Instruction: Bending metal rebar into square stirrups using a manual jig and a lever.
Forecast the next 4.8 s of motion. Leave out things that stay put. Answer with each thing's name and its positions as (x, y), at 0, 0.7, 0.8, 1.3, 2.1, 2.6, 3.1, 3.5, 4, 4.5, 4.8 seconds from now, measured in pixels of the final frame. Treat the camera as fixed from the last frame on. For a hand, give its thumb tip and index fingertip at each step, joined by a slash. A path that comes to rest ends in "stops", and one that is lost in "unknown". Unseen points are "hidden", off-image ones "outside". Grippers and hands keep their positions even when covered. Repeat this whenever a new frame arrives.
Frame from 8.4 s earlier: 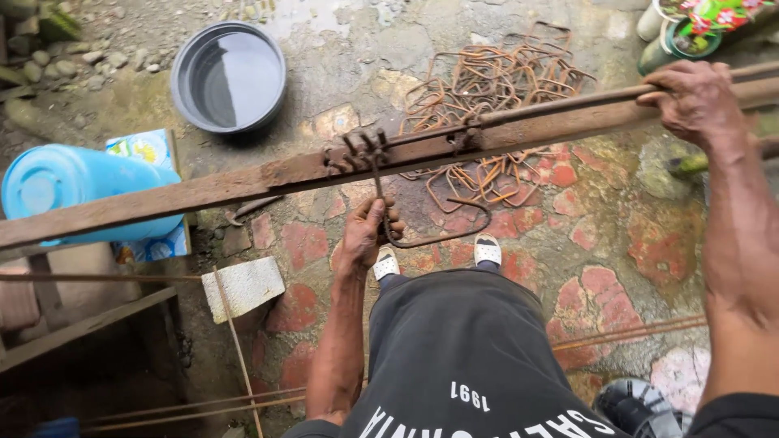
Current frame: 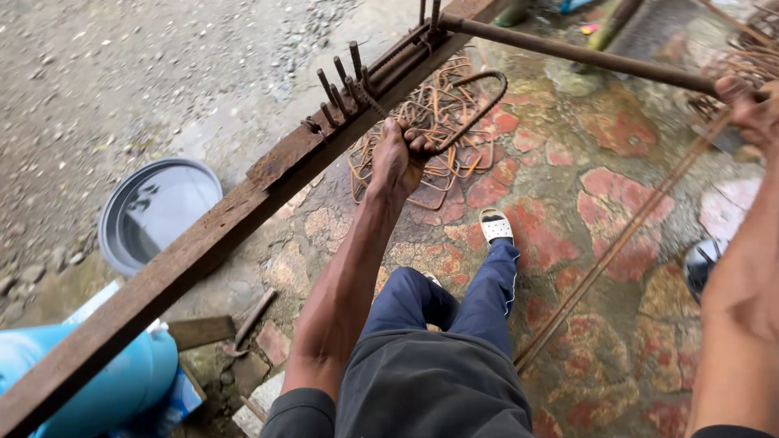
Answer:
square bent rebar stirrup: (436, 95) (452, 95) (447, 93) (440, 102) (444, 100) (438, 103) (438, 97) (443, 94) (439, 94) (457, 51) outside
long metal pipe lever: (609, 61) (607, 225) (608, 215) (586, 211) (592, 181) (606, 204) (652, 194) (681, 233) (680, 307) (649, 244) (635, 153)
left hand: (390, 116)/(403, 129) (407, 120)/(418, 134) (409, 124)/(414, 137) (396, 135)/(413, 142) (417, 150)/(434, 140) (422, 164)/(432, 157) (426, 158)/(437, 152) (428, 155)/(438, 149) (431, 151)/(436, 149) (424, 111)/(440, 107) outside
right hand: (717, 73)/(750, 110) (617, 244)/(642, 284) (611, 242)/(650, 270) (618, 221)/(608, 276) (528, 137)/(540, 160) (578, 201)/(582, 200) (602, 182)/(618, 197) (672, 234)/(691, 262) (661, 330)/(672, 373) (660, 246)/(652, 288) (652, 156)/(652, 185)

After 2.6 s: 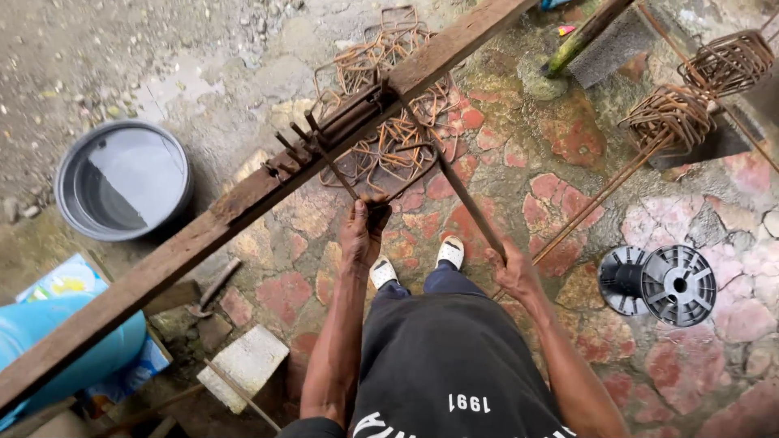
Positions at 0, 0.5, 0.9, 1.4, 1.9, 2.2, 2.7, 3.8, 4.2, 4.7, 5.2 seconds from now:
square bent rebar stirrup: (377, 148) (376, 146) (381, 143) (376, 145) (387, 125) (396, 18) (395, 123) (390, 134) (383, 127) stops
long metal pipe lever: (505, 255) (541, 253) (560, 283) (560, 327) (551, 272) (556, 191) (559, 157) (531, 148) (533, 146) (537, 130) (538, 94)
left hand: (359, 203)/(367, 197) (360, 202)/(370, 198) (362, 199)/(372, 194) (364, 198)/(370, 195) (350, 181)/(365, 179) (329, 52)/(337, 22) (456, 148)/(449, 139) (342, 182)/(365, 184) (327, 171)/(342, 173) (332, 169)/(344, 172) (325, 171)/(341, 172)
right hand: (483, 252)/(491, 246) (506, 236)/(518, 248) (551, 284)/(562, 306) (540, 345)/(545, 376) (557, 276)/(546, 307) (567, 198)/(565, 221) (567, 160)/(566, 173) (538, 157)/(536, 171) (535, 159)/(537, 159) (545, 131)/(532, 137) (552, 97)/(542, 100)

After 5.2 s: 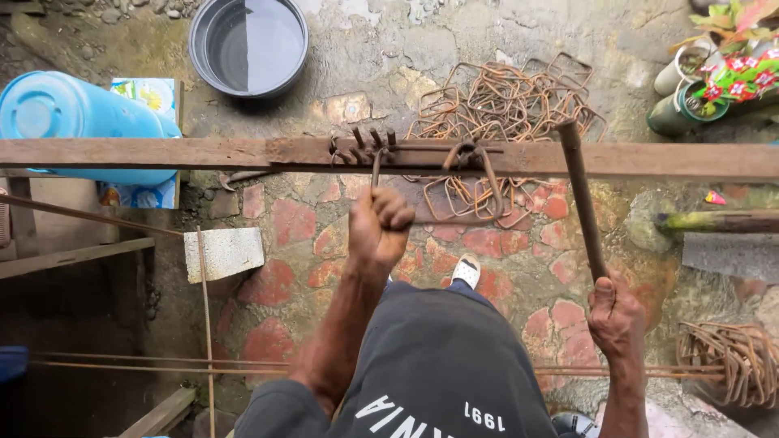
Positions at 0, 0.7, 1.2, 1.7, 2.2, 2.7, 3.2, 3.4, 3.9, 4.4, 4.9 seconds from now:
square bent rebar stirrup: (438, 185) (435, 194) (425, 193) (421, 196) (424, 194) (432, 193) (435, 194) (434, 192) (428, 192) stops
long metal pipe lever: (596, 262) (658, 207) (631, 188) (603, 190) (510, 227) (479, 222) (601, 273) (615, 296) (648, 254) (671, 199) (668, 210)
left hand: (364, 183)/(372, 196) (371, 202)/(381, 220) (370, 205)/(381, 227) (370, 205)/(381, 229) (375, 200)/(390, 222) (380, 198)/(393, 218) (374, 198)/(386, 219) stops
right hand: (603, 277)/(597, 267) (666, 235)/(660, 222) (674, 215)/(665, 186) (621, 221)/(624, 216) (493, 207)/(501, 224) (474, 226)/(492, 243) (598, 279)/(600, 291) (590, 270)/(598, 284) (603, 230)/(617, 238) (623, 198)/(634, 184) (629, 218)/(650, 205)

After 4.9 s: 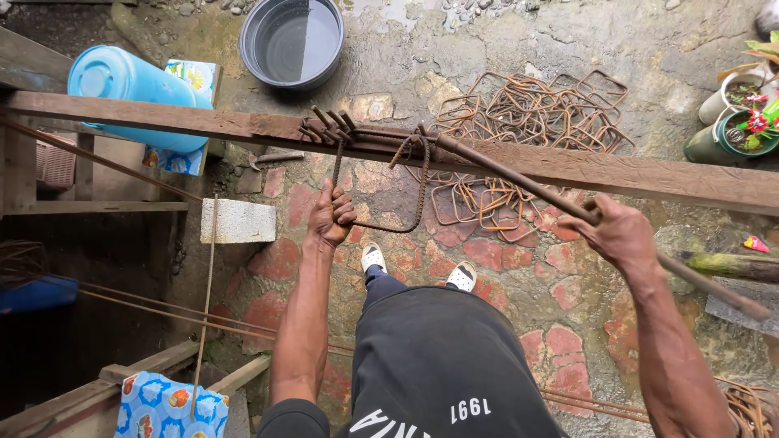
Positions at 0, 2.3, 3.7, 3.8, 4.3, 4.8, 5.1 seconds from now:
long metal pipe lever: (602, 224) (555, 313) (377, 338) (373, 341) (365, 311) (308, 277) (287, 254)
left hand: (329, 179)/(334, 196) (343, 162)/(345, 182) (337, 168)/(342, 187) (334, 163)/(343, 180) (336, 169)/(340, 188) (349, 172)/(350, 189) (352, 176)/(357, 190)
right hand: (562, 227)/(590, 218) (552, 410)/(552, 426) (354, 423)/outside (350, 425)/outside (323, 408)/(301, 419) (243, 350)/(225, 346) (222, 307)/(206, 300)

